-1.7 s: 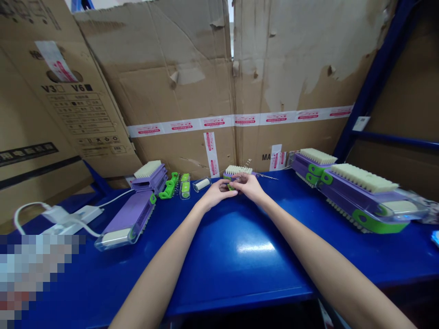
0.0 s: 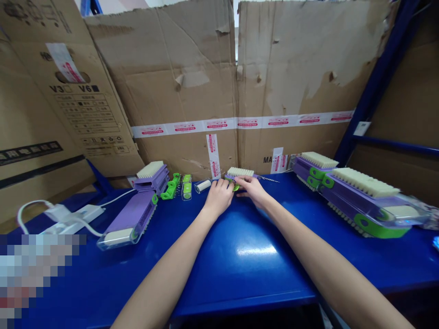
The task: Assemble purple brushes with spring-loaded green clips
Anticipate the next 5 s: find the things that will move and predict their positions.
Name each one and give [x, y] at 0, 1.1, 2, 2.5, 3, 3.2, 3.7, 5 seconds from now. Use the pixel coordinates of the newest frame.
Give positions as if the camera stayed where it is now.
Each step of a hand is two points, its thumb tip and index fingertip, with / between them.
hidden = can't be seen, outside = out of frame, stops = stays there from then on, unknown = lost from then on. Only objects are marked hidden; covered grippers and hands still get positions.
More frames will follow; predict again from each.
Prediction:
purple brush with white bristles: [240, 175] [240, 179] [231, 176] [232, 178] [230, 179] [231, 180] [233, 175] [223, 179]
green clip with springs: [237, 187] [257, 180] [241, 177] [252, 177] [254, 176] [252, 177] [251, 173] [248, 178]
left hand: [232, 192]/[234, 187] [232, 195]/[230, 183] [228, 195]/[236, 180] [233, 196]/[235, 187] [237, 196]/[240, 182] [233, 197]/[231, 183] [234, 194]/[235, 181] [231, 186]/[215, 172]
right hand: [234, 179]/[233, 180] [250, 176]/[253, 178] [239, 175]/[237, 182] [245, 176]/[246, 183] [247, 176]/[247, 183] [246, 175]/[244, 182] [242, 175]/[244, 180] [240, 177]/[238, 172]

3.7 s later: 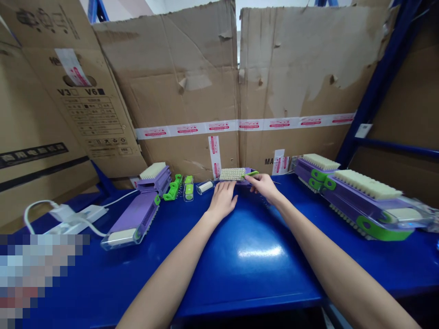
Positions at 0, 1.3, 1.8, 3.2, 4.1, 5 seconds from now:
purple brush with white bristles: [235, 176] [225, 180] [229, 185] [228, 181] stops
green clip with springs: [252, 175] [250, 179] [237, 183] [229, 188] [229, 186] [226, 185]
left hand: [236, 195]/[236, 182] [233, 187]/[217, 174] [235, 192]/[225, 171] [227, 189]/[221, 174] [228, 190]/[223, 176] [228, 190]/[219, 175]
right hand: [244, 176]/[246, 182] [242, 179]/[240, 174] [233, 181]/[231, 176] [229, 190]/[229, 186] stops

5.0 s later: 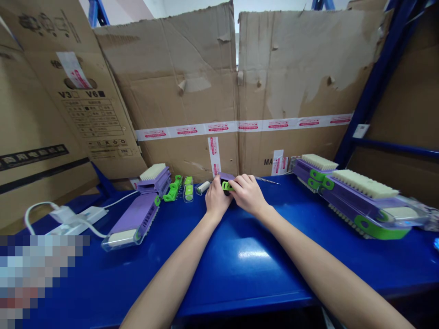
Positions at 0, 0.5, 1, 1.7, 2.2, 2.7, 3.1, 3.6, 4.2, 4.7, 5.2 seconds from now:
left hand: [227, 191]/[219, 176] [226, 191]/[219, 176] [227, 190]/[221, 176] [224, 189]/[222, 177] [227, 190]/[220, 176] [232, 191]/[227, 178] [228, 189]/[220, 176] [236, 192]/[229, 181] [233, 188]/[226, 179] [235, 194]/[231, 184] [230, 187]/[224, 177]
right hand: [231, 189]/[230, 186] [229, 189]/[228, 184] [229, 188]/[228, 182] [231, 188]/[233, 186] [231, 187]/[234, 181] [235, 186]/[236, 180] [230, 190]/[232, 177] [243, 184]/[238, 176] [240, 185]/[237, 175] [238, 188]/[238, 176] [233, 190]/[236, 172]

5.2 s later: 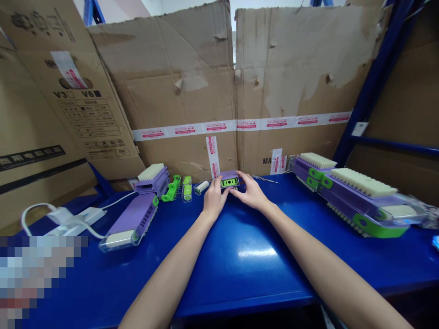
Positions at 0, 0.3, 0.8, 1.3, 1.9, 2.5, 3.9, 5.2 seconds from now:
green clip with springs: [230, 182] [227, 181] [231, 182] [232, 182] [232, 182] [223, 175] hidden [221, 180]
left hand: [228, 187]/[222, 176] [230, 186]/[221, 178] [233, 186]/[225, 178] [233, 187]/[225, 178] [233, 188]/[226, 178] [226, 178]/[220, 177] [210, 179]/[222, 178] [230, 183]/[225, 176]
right hand: [231, 190]/[234, 171] [234, 192]/[234, 170] [234, 191]/[236, 169] [234, 191]/[236, 168] [234, 192]/[236, 169] [236, 192]/[241, 165] [240, 185]/[221, 178] [240, 193]/[240, 172]

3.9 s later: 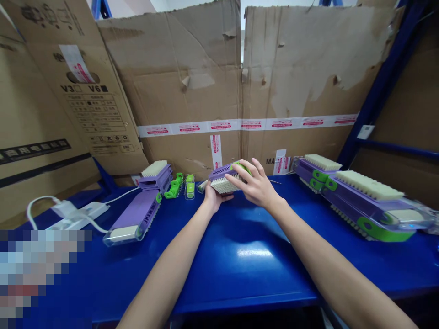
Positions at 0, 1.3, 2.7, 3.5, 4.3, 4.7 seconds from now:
purple brush with white bristles: [226, 179] [239, 180] stops
green clip with springs: hidden [225, 179] [248, 187] [244, 186] [241, 183] [240, 184]
left hand: [213, 178]/[225, 177] [234, 182]/[229, 175] [243, 189]/[247, 185] [239, 188]/[242, 183] [238, 187]/[235, 182] [234, 188]/[237, 183]
right hand: [244, 185]/[225, 177] [243, 193]/[243, 172] [248, 189]/[244, 175] stops

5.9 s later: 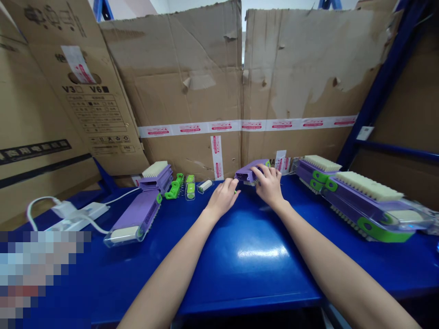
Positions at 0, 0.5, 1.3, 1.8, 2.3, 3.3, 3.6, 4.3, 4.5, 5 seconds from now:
purple brush with white bristles: [252, 172] [243, 177] [242, 177] stops
green clip with springs: hidden [243, 191] [243, 185] stops
right hand: [260, 182]/[250, 168] [249, 187]/[241, 173] [254, 187]/[245, 171] [252, 187]/[244, 172] stops

